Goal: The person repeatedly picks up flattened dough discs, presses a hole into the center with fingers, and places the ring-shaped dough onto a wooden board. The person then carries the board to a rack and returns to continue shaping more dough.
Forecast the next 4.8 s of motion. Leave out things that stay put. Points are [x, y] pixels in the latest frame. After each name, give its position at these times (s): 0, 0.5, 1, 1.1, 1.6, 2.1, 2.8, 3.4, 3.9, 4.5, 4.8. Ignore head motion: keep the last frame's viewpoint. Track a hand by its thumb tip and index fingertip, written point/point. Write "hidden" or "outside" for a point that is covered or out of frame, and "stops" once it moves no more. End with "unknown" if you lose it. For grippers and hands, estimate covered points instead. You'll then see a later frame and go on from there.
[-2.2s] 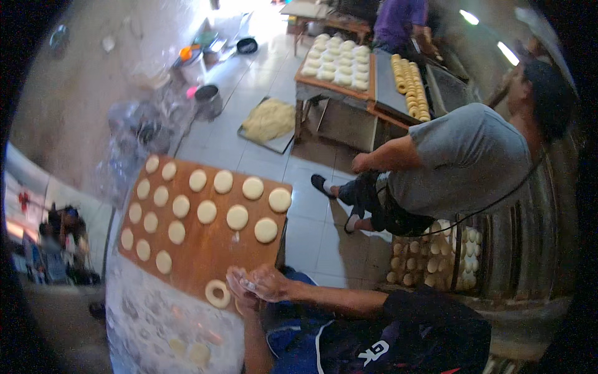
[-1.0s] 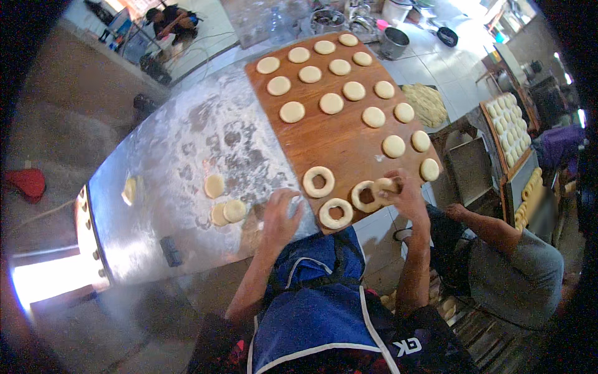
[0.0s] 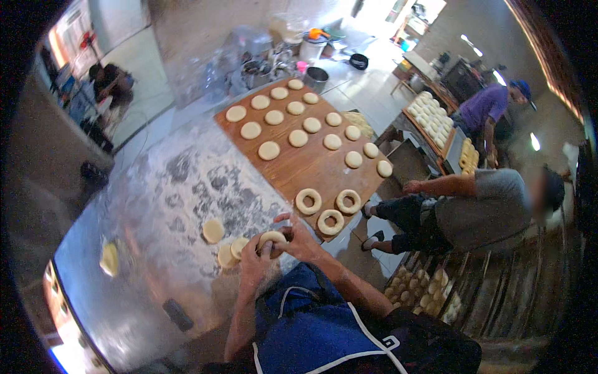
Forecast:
pale dough piece: [271, 242] [281, 227] [306, 199] [312, 196] [323, 197] [342, 187] [326, 182] stops
pale dough piece: [353, 159] [353, 159] [353, 159] [353, 159] [353, 159] [353, 159] [348, 164] [264, 200] [262, 220] [254, 232] [238, 230]
left hand: [270, 241]/[266, 233] [268, 226]/[263, 218] [300, 198]/[293, 201] [294, 193]/[299, 197] [313, 181]/[316, 184] [329, 180]/[324, 177] [321, 180]/[313, 174] [263, 247]/[257, 245] [265, 224]/[257, 221] [246, 237]/[238, 225] [237, 225]/[232, 218]
right hand: [275, 246]/[276, 223] [286, 208]/[281, 217] [309, 189]/[308, 206] [317, 187]/[314, 204] [319, 196]/[317, 196] [343, 179]/[340, 185] [349, 168]/[350, 157] [262, 195]/[262, 183] [269, 222]/[269, 205] [263, 214]/[260, 220] [243, 235]/[243, 232]

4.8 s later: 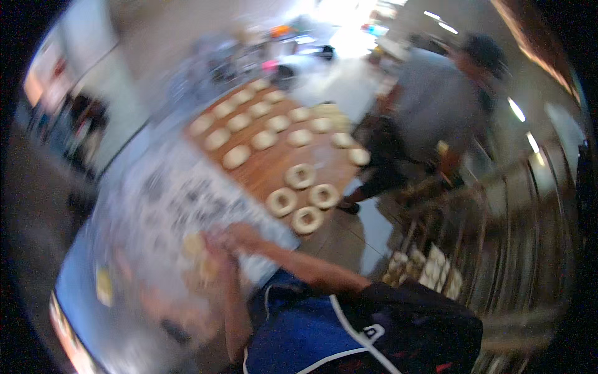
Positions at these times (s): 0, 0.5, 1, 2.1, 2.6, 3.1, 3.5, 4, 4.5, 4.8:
pale dough piece: [219, 239] hidden hidden [338, 180] [342, 176] stops
pale dough piece: [359, 156] [359, 156] [359, 156] [360, 157] [336, 168] [236, 238] [234, 245] [241, 249] [251, 225] [269, 211]
left hand: [217, 234]/[211, 227] [257, 195]/[256, 196] [269, 187]/[272, 193] [337, 175]/[331, 169] [282, 211]/[275, 208] [230, 263]/[226, 261] [237, 249]/[231, 246] [238, 256]/[224, 242] [230, 224]/[240, 223] [251, 207]/[257, 205]
right hand: [224, 243]/[224, 240] [207, 230]/[215, 228] [236, 220]/[242, 221] [359, 167]/[366, 156] [333, 176]/[331, 164] [234, 230]/[234, 222] [239, 247]/[234, 231] [239, 233]/[234, 236] [248, 209]/[254, 225] [269, 197]/[271, 210]

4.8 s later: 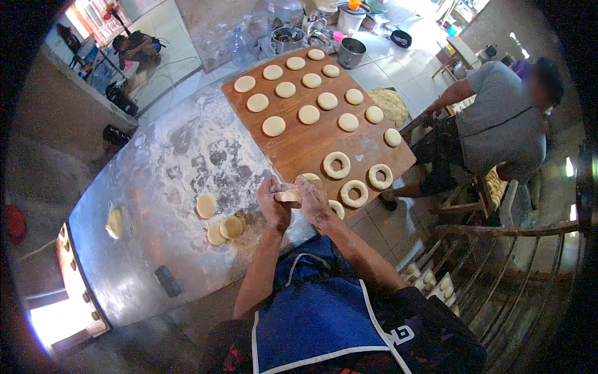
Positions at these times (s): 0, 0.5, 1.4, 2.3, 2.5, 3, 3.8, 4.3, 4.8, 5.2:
pale dough piece: [289, 195] [333, 184] [394, 162] stops
pale dough piece: [392, 137] [392, 137] [392, 137] [259, 187] [257, 190] [249, 210] [262, 203] [293, 189] [334, 178] [363, 156]
left hand: [272, 185]/[280, 184] [317, 164]/[324, 174] [386, 150]/[380, 150] [239, 235]/[235, 233] [238, 228]/[233, 225] [248, 212]/[243, 207] [241, 195]/[248, 196] [279, 183]/[275, 175] [320, 163]/[327, 166] [341, 138]/[349, 150]
right hand: [292, 181]/[292, 194] [339, 174]/[330, 185] [407, 159]/[417, 151] [265, 187]/[261, 175] [258, 181]/[254, 168] [256, 214]/[254, 195] [263, 186]/[266, 196] [295, 187]/[299, 190] [337, 170]/[334, 180] [365, 155]/[363, 154]

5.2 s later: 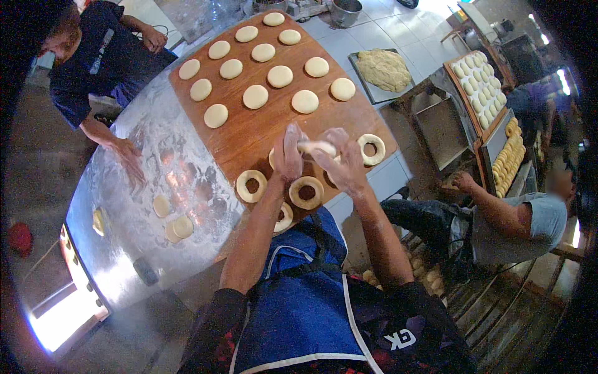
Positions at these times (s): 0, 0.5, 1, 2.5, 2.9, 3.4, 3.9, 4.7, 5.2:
pale dough piece: [317, 149] [323, 138] stops
pale dough piece: [305, 101] [306, 101] [228, 148] [197, 208] [229, 180] [275, 157] [246, 161] [232, 148] [227, 150]
pale dough piece: [342, 89] [342, 89] [342, 89] [342, 89] [342, 89] [342, 89] [342, 89] [345, 90] [193, 149]
left hand: [289, 126]/[302, 139] [316, 130]/[307, 121] [208, 223]/[203, 219] [184, 198]/[186, 197] [216, 170]/[221, 166] [251, 137]/[266, 146] [224, 150]/[236, 154] [225, 144]/[216, 140] [183, 209]/[178, 205]
right hand: [316, 149]/[318, 145] [320, 106]/[320, 90] [235, 155]/[237, 142] [197, 185]/[203, 201] [225, 169]/[236, 178] [276, 140]/[276, 156] [246, 147]/[252, 159] [345, 94]/[345, 78] [194, 149]/[199, 135]

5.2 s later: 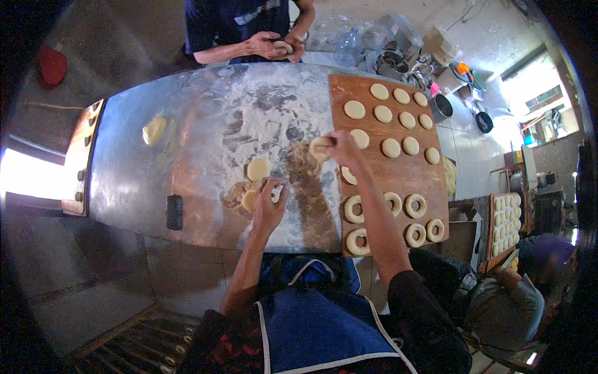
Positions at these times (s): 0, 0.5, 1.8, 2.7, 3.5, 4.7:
pale dough piece: [321, 148] [280, 157] [334, 186] [406, 197] [433, 199] [438, 199]
pale dough piece: [270, 202] [270, 202] [270, 202] [270, 202] [270, 202] [291, 193]
left hand: [286, 188]/[283, 182] [273, 169]/[271, 162] [326, 166]/[327, 166] [407, 180]/[402, 187] [439, 178]/[432, 177] [285, 187]/[283, 173]
right hand: [320, 148]/[328, 140] [289, 158]/[291, 149] [338, 171]/[331, 175] [415, 188]/[401, 195] [440, 206]/[448, 204] [328, 202]/[328, 191]

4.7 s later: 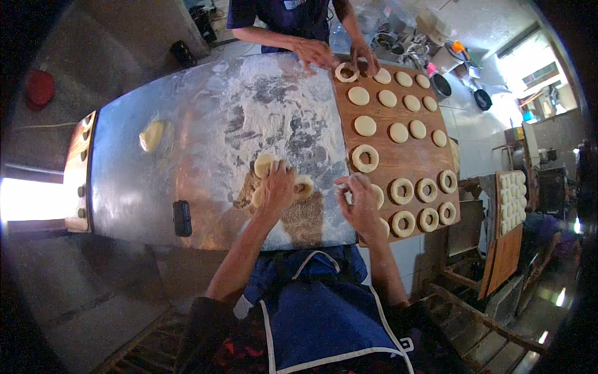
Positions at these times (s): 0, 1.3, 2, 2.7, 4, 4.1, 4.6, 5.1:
pale dough piece: [301, 187] [341, 183] [385, 185] [405, 188] [394, 156] stops
pale dough piece: [418, 129] [418, 129] [418, 129] [418, 129] [417, 139] [414, 150] [327, 140] [315, 158]
pale dough piece: [398, 133] [398, 133] [398, 133] [398, 133] [399, 133] [400, 134] [302, 172] hidden
left hand: [294, 181]/[292, 167] [336, 171]/[334, 175] [363, 165]/[370, 169] [401, 165]/[397, 171] [404, 139]/[398, 125] [401, 134]/[394, 122] [303, 172]/[299, 160] [314, 161]/[311, 155]
right hand: [341, 193]/[341, 182] [349, 169]/[338, 182] [401, 175]/[389, 183] [411, 173]/[401, 185] [415, 140]/[417, 134] [409, 152]/[411, 144] [330, 134]/[332, 129] [317, 165]/[328, 148]

